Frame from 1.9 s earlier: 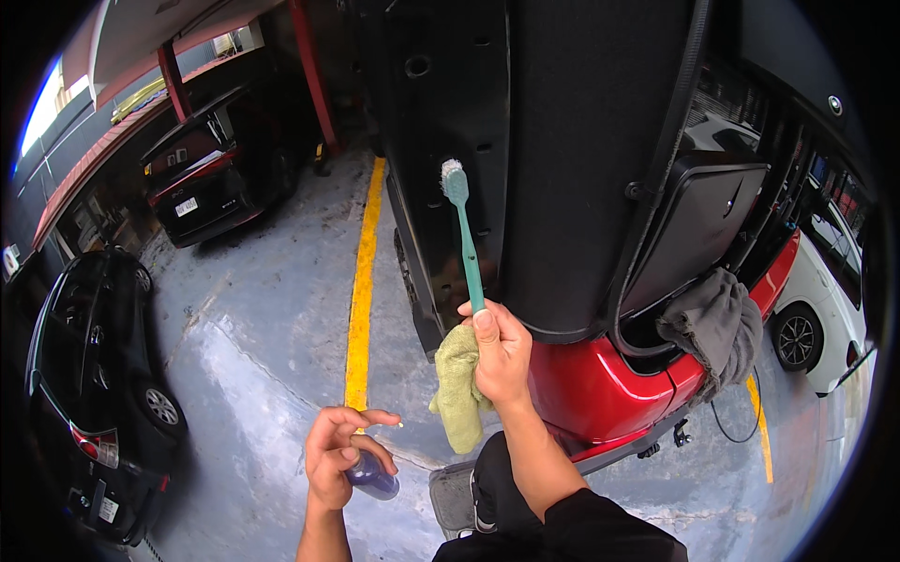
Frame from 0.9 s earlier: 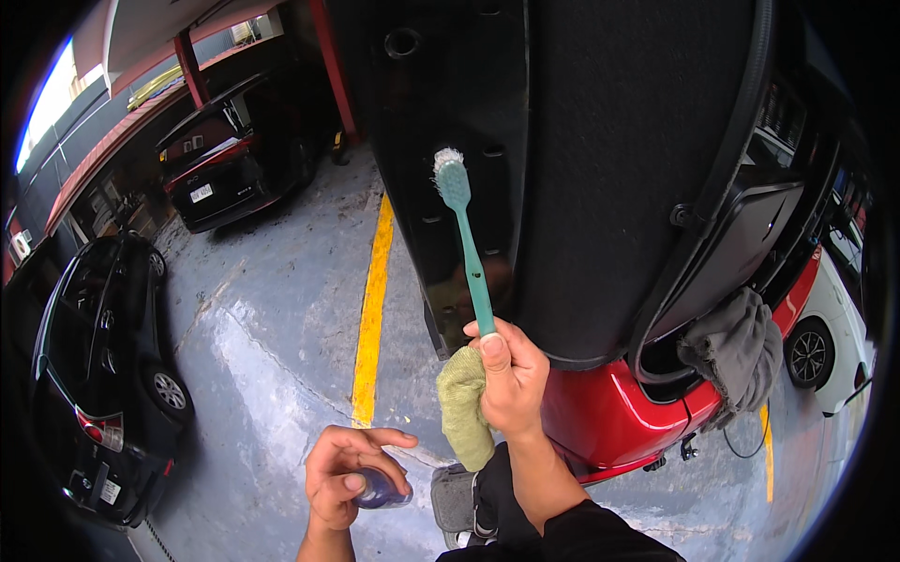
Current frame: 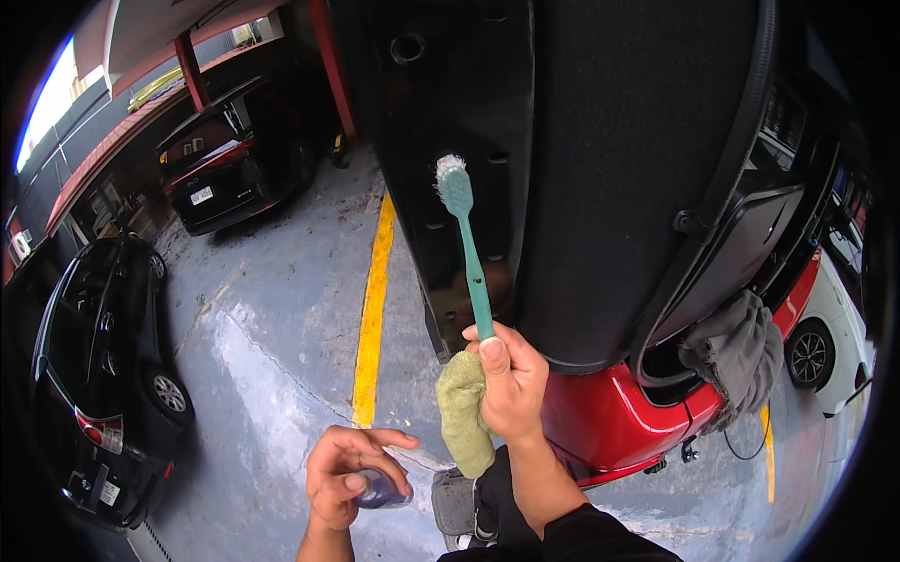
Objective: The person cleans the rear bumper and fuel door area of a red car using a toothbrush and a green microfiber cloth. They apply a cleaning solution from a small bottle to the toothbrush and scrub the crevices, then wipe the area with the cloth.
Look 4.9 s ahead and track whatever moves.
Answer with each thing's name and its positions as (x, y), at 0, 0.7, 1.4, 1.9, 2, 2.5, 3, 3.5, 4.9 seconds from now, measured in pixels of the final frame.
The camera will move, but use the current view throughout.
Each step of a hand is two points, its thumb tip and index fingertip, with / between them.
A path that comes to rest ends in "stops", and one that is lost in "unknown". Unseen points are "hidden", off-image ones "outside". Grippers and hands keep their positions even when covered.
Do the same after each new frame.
teal toothbrush: (471, 256) (471, 250) (328, 453) (267, 514) (264, 508) (260, 503) (257, 507) (261, 514) (269, 505)
small bottle of purple solution: (380, 488) (376, 487) (356, 505) (304, 556) (300, 547) (291, 540) (287, 542) (292, 549) (297, 542)
green microfiber cloth: (464, 410) (459, 413) (451, 548) (387, 436) (369, 408) (379, 375) (384, 335) (409, 423) (406, 364)
left hand: (360, 480)/(372, 446) (355, 480)/(370, 446) (338, 510)/(384, 461) (263, 555)/(310, 521) (261, 547)/(305, 515) (248, 536)/(291, 510) (248, 539)/(285, 514) (250, 545)/(288, 518) (255, 543)/(305, 513)
right hand: (483, 340)/(466, 326) (484, 339)/(461, 326) (469, 435)/(446, 420) (441, 267)/(453, 233) (453, 251)/(466, 214) (461, 218)/(476, 175) (458, 221)/(473, 173) (467, 246)/(480, 209) (466, 163)/(512, 139)

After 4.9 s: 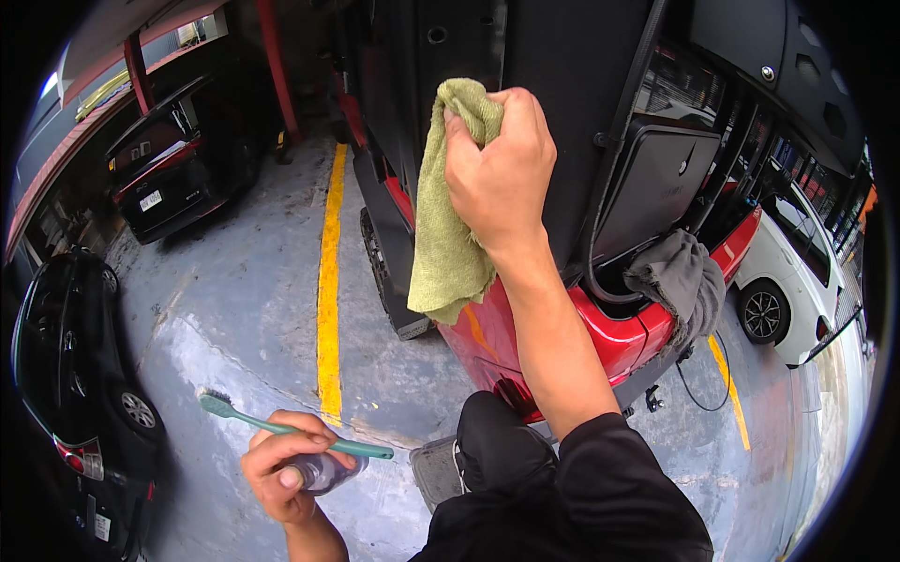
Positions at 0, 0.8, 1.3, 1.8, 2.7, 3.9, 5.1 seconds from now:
teal toothbrush: (292, 433) (297, 481) (291, 467) (293, 465) (304, 485) (332, 512) (327, 515)
small bottle of purple solution: (325, 469) (333, 516) (325, 502) (329, 500) (342, 519) (366, 544) (360, 546)
green microfiber cloth: (447, 204) (471, 107) (443, 71) (437, 78) (452, 267) (520, 446) (520, 446)
gray frayed towel: (679, 281) (679, 281) (679, 281) (679, 281) (679, 281) (675, 277) (612, 314)
left hand: (284, 475)/(325, 440) (295, 521)/(326, 482) (286, 507)/(317, 467) (293, 506)/(324, 468) (305, 524)/(326, 483) (326, 550)/(352, 511) (317, 550)/(344, 510)
right hand: (452, 115)/(483, 99) (387, 121)/(410, 55) (388, 51)/outside (389, 42)/outside (435, 272)/(434, 236) (683, 272)/(697, 272) (600, 268)/(610, 236)

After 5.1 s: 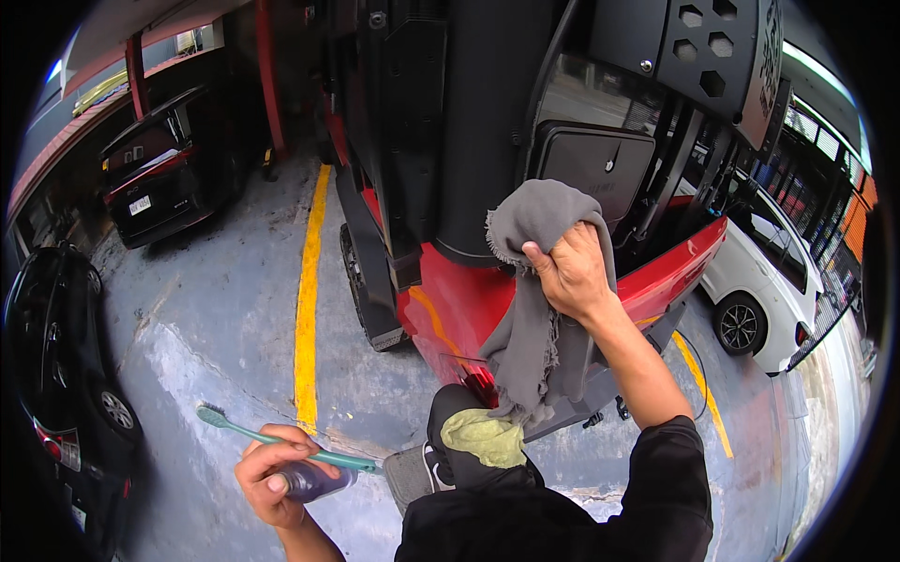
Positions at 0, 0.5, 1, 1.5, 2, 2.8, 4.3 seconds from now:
teal toothbrush: (285, 445) (274, 431) (278, 412) (279, 415) (272, 416) (283, 400) (284, 420)
small bottle of purple solution: (312, 481) (306, 463) (308, 446) (305, 450) (298, 449) (306, 434) (319, 461)
gray frayed towel: (537, 281) (489, 238) (479, 215) (422, 210) (409, 228) (419, 206) (509, 327)
left hand: (272, 477)/(302, 446) (266, 464)/(287, 432) (273, 444)/(295, 415) (273, 446)/(305, 420) (268, 446)/(291, 422) (275, 430)/(306, 410) (271, 453)/(292, 415)
right hand: (525, 243)/(533, 217) (460, 200)/(483, 147) (464, 181)/(488, 127) (378, 156)/(391, 95) (376, 196)/(392, 143) (381, 209)/(386, 163) (470, 305)/(473, 295)

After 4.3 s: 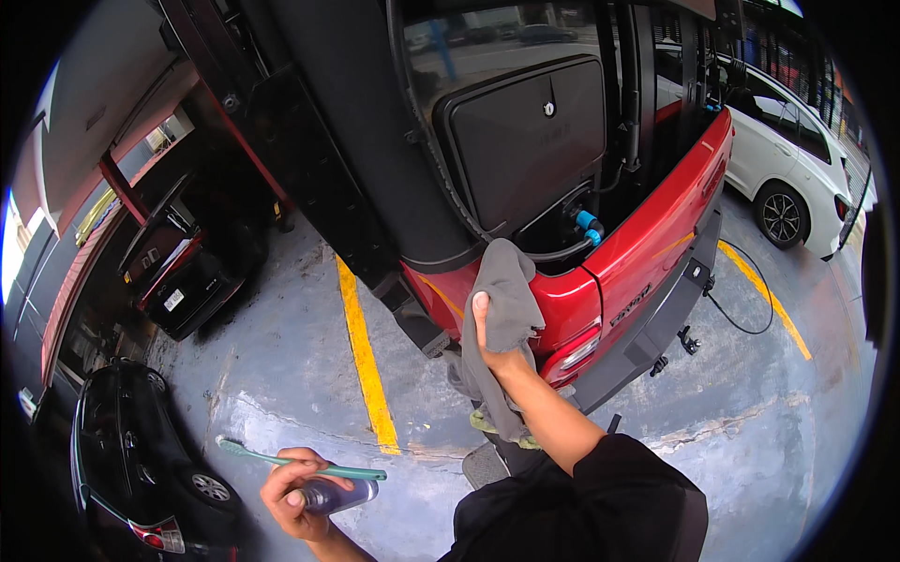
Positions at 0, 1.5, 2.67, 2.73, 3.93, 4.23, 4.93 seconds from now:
teal toothbrush: (300, 465) (291, 470) (293, 456) (293, 454) (300, 464) (290, 466) (349, 400)
small bottle of purple solution: (337, 495) (329, 496) (326, 478) (327, 476) (331, 490) (321, 494) (376, 438)
gray frayed towel: (502, 320) (381, 269) (438, 279) (440, 273) (429, 220) (423, 261) (351, 448)
left hand: (294, 495)/(307, 460) (287, 500)/(299, 466) (280, 482)/(298, 456) (279, 479)/(297, 453) (292, 491)/(314, 462) (285, 489)/(303, 460) (349, 422)/(366, 395)
right hand: (462, 308)/(468, 293) (326, 245)/(323, 226) (435, 274)/(402, 262) (433, 251)/(398, 240) (399, 211)/(398, 170) (400, 232)/(398, 212) outside

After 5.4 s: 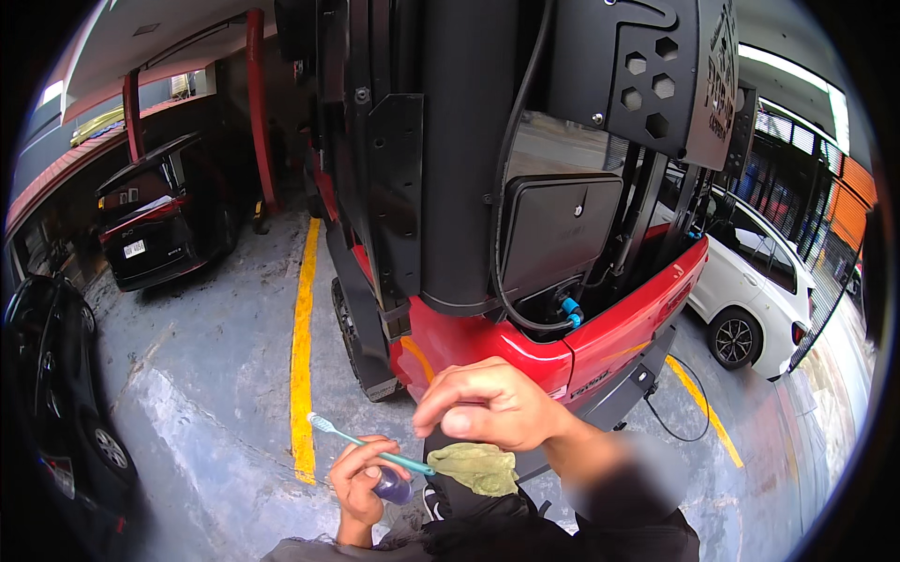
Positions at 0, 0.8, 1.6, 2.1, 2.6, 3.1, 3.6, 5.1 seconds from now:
teal toothbrush: (368, 447) (338, 460) (282, 437) (337, 425) (370, 438) (386, 449) (414, 448) (533, 356)
small bottle of purple solution: (390, 485) (368, 497) (318, 468) (356, 466) (387, 477) (408, 484) (430, 490) (454, 457)
green microfiber cloth: (474, 468) (477, 468) (415, 557) outside outside (482, 477) stops
left hand: (372, 469)/(390, 446) (319, 474)/(344, 451) (257, 448)/(268, 420) (331, 439)/(347, 413) (356, 451)/(378, 425) (375, 464)/(389, 434) (410, 476)/(412, 428) (430, 436)/(436, 405)
right hand: (442, 427)/(421, 421) (485, 473)/(490, 457) outside outside outside/(236, 554) (434, 450)/(436, 434) (441, 465)/(439, 457) (538, 337)/(548, 346)

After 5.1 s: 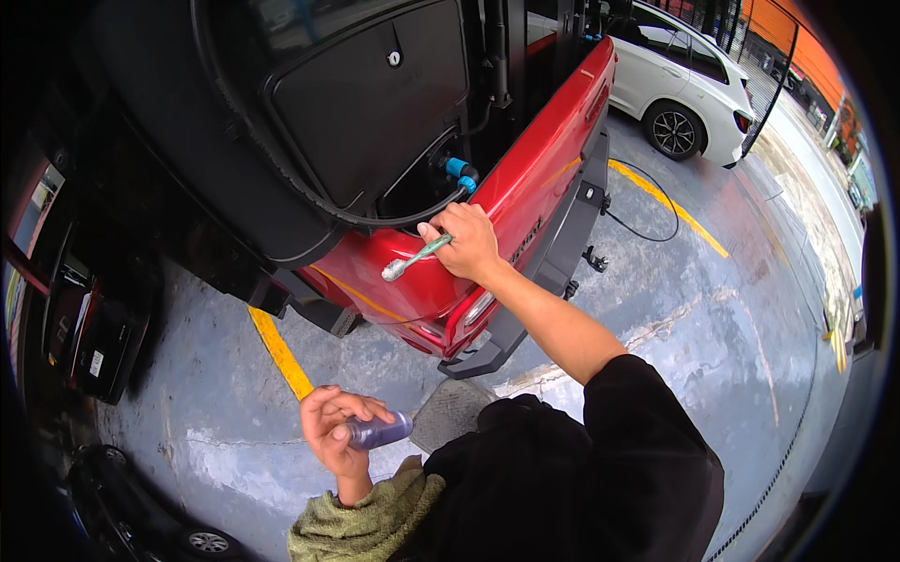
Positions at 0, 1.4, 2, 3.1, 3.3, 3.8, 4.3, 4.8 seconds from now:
teal toothbrush: (426, 251) (549, 354) (548, 311) (555, 339) (552, 341) (567, 341) (665, 390) (743, 521)
small bottle of purple solution: (377, 431) (462, 405) (479, 370) (511, 390) (506, 393) (511, 396) (569, 413) hidden
left hand: (338, 425)/(331, 384) (436, 408)/(470, 349) (441, 364)/(495, 297) (494, 357)/(558, 311) (489, 361)/(557, 313) (488, 372)/(558, 317) (581, 388)/(627, 349) (701, 487)/(711, 465)
right hand: (420, 228)/(439, 231) (603, 344)/(592, 326) (614, 279)/(604, 266) (567, 324)/(546, 282) (566, 324)/(543, 281) (584, 308)/(556, 277) (708, 383)/(720, 353) (757, 541)/(777, 534)

